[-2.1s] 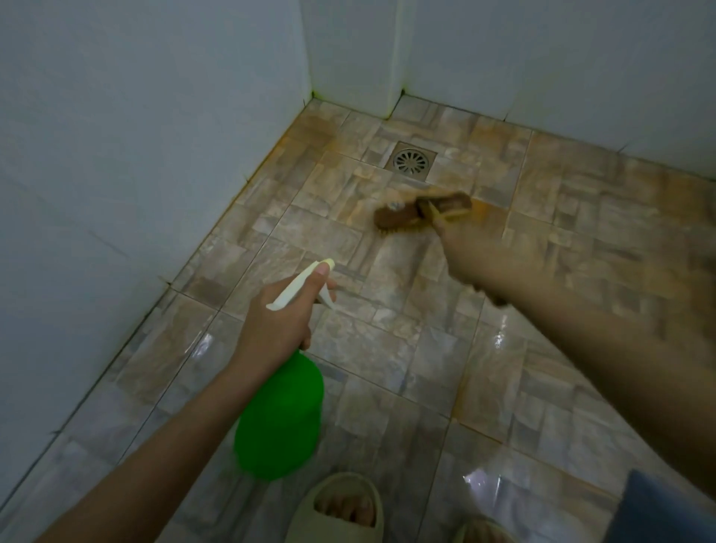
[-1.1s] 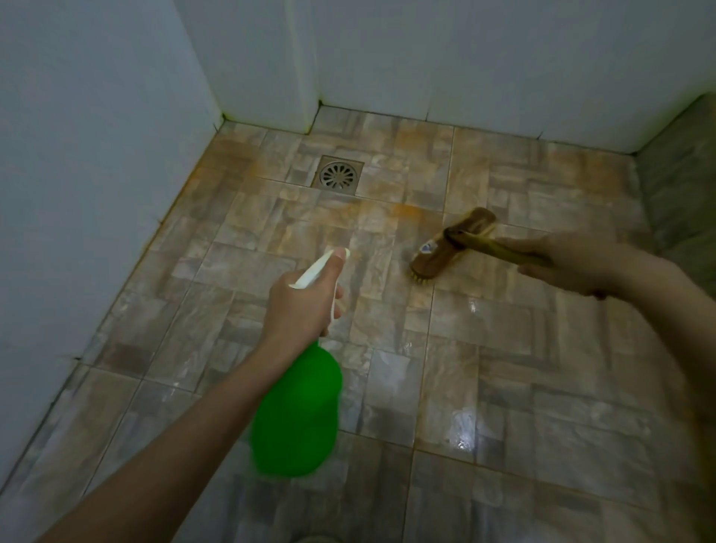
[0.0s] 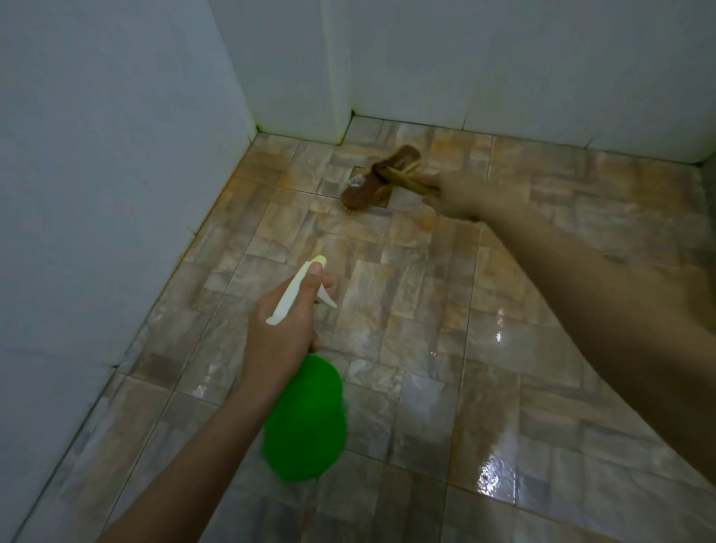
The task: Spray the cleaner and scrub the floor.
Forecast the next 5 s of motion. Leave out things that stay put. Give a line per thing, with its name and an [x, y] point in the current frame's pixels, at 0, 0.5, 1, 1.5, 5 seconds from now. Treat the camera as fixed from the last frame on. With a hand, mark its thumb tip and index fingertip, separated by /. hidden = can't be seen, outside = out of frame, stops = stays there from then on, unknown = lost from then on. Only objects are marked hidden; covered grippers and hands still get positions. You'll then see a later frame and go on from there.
green spray bottle with white trigger: [307, 403] [298, 436] [320, 517] [387, 528] [631, 266]
brown scrub brush with wooden handle: [390, 176] [423, 226] [511, 389] [551, 415] outside
left hand: [315, 259]/[342, 277] [330, 285]/[353, 308] [384, 366]/[394, 388] [478, 381]/[480, 393] outside
right hand: [424, 195]/[411, 177] [455, 243]/[429, 225] [563, 444]/[521, 387] [602, 501]/[575, 424] [666, 345]/[685, 333]

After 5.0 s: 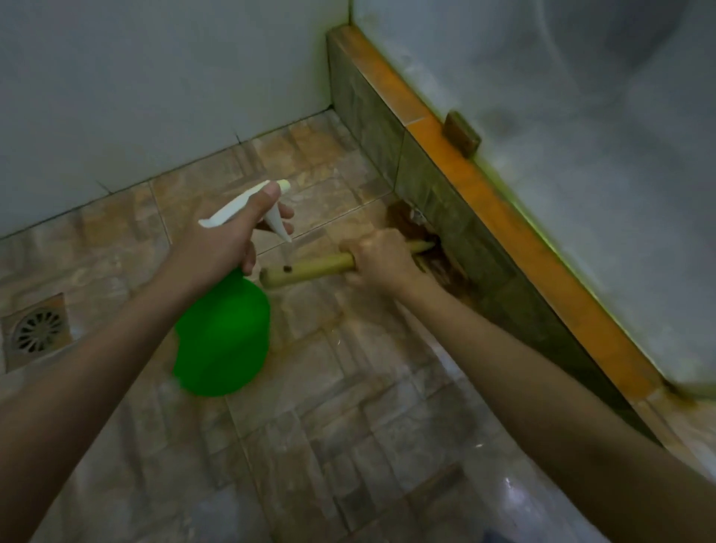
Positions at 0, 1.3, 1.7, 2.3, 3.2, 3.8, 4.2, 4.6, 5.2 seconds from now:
green spray bottle with white trigger: [225, 320] hidden hidden [121, 246] [64, 284] [50, 290] [45, 307] outside outside
brown scrub brush with wooden handle: [418, 246] hidden hidden [320, 119] [311, 165] [288, 129] [238, 147] [138, 183] [142, 178]

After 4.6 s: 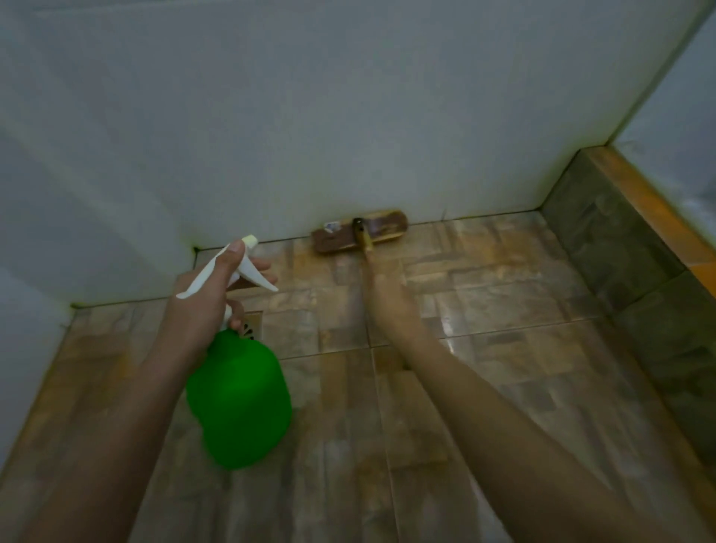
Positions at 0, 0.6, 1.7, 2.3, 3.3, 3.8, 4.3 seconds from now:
green spray bottle with white trigger: [238, 383] [137, 448] [138, 488] [203, 495] [254, 462] [279, 445] [291, 438]
brown scrub brush with wooden handle: [362, 237] [371, 235] [310, 253] [395, 281] [460, 236] [530, 285] [504, 274]
left hand: [233, 238]/[256, 240] [105, 291]/[143, 289] [129, 311]/[169, 323] [261, 311]/[267, 363] [286, 282]/[316, 310] [308, 275]/[338, 295] [322, 271]/[348, 289]
right hand: [383, 285]/[381, 273] [372, 285]/[380, 269] [324, 282]/[315, 241] [409, 318]/[397, 277] [479, 270]/[464, 224] [551, 335]/[538, 281] [529, 330]/[515, 287]

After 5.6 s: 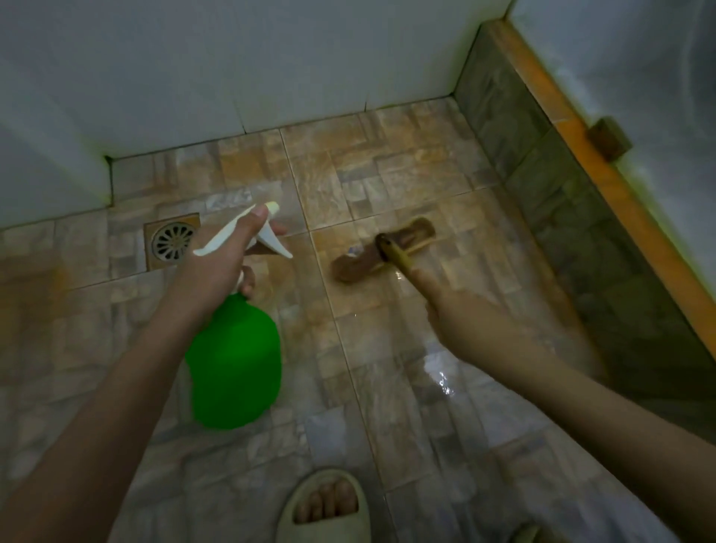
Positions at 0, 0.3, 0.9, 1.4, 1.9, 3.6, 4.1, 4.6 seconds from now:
green spray bottle with white trigger: [234, 347] [209, 362] [143, 400] [113, 421] [143, 423] [336, 356] [347, 481] outside
brown scrub brush with wooden handle: [393, 252] [367, 255] [286, 260] [222, 244] [287, 226] [478, 187] [520, 261] [572, 352]
left hand: [260, 202]/[288, 213] [215, 203]/[246, 216] [110, 233]/[147, 230] [65, 250]/[114, 248] [129, 249]/[170, 252] [351, 187]/[356, 198] unknown
right hand: [436, 301]/[403, 246] [413, 292]/[370, 245] [339, 289]/[285, 247] [279, 273]/[219, 237] [334, 260]/[291, 222] [508, 226]/[482, 179] unknown

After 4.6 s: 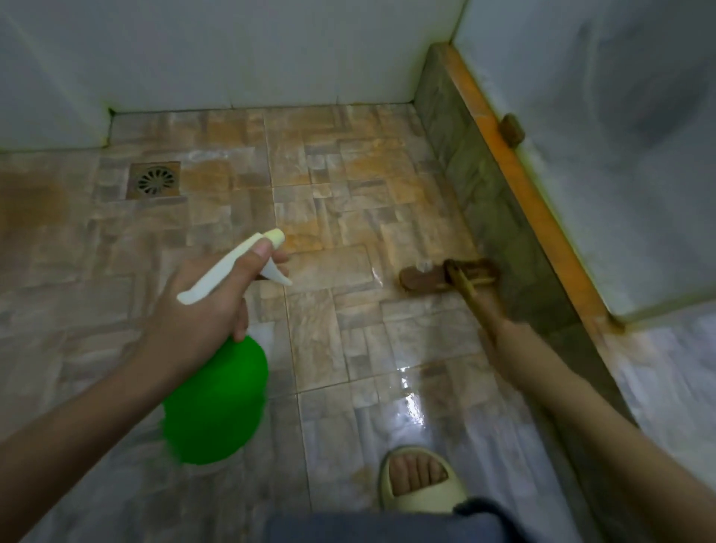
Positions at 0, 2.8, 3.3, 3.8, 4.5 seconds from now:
green spray bottle with white trigger: [220, 386] hidden outside outside outside
brown scrub brush with wooden handle: [459, 279] [353, 407] [288, 394] [276, 403] [217, 388]
right hand: [485, 324]/[471, 285] [424, 454]/[393, 406] [366, 424]/[320, 387] [357, 437]/[306, 395] [295, 425]/[235, 383]

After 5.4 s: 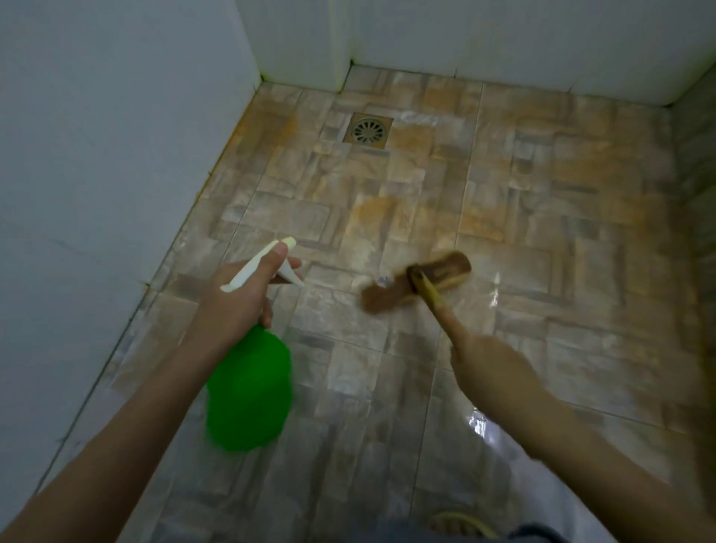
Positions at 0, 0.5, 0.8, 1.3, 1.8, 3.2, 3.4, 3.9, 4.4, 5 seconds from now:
green spray bottle with white trigger: [252, 375] [315, 343] [325, 338] [310, 332] [275, 326] [290, 310] [296, 303] [293, 310] [265, 303] [219, 365]
brown scrub brush with wooden handle: [422, 284] [469, 254] [498, 265] [481, 235] [398, 218] [423, 191] [459, 215] [454, 179] [400, 155] [377, 211]
left hand: [284, 237]/[305, 251] [350, 218]/[377, 231] [354, 210]/[377, 221] [328, 204]/[347, 204] [292, 203]/[316, 215] [316, 187]/[334, 205] [318, 185]/[339, 192] [309, 189]/[330, 203] [266, 190]/[298, 202] [228, 235]/[254, 236]
right hand: [460, 349]/[434, 283] [499, 306]/[479, 252] [545, 323]/[520, 274] [525, 283]/[500, 246] [439, 253]/[409, 224] [456, 231]/[420, 187] [505, 258]/[473, 219] [503, 210]/[479, 181] [449, 179]/[418, 154] [416, 252]/[377, 211]

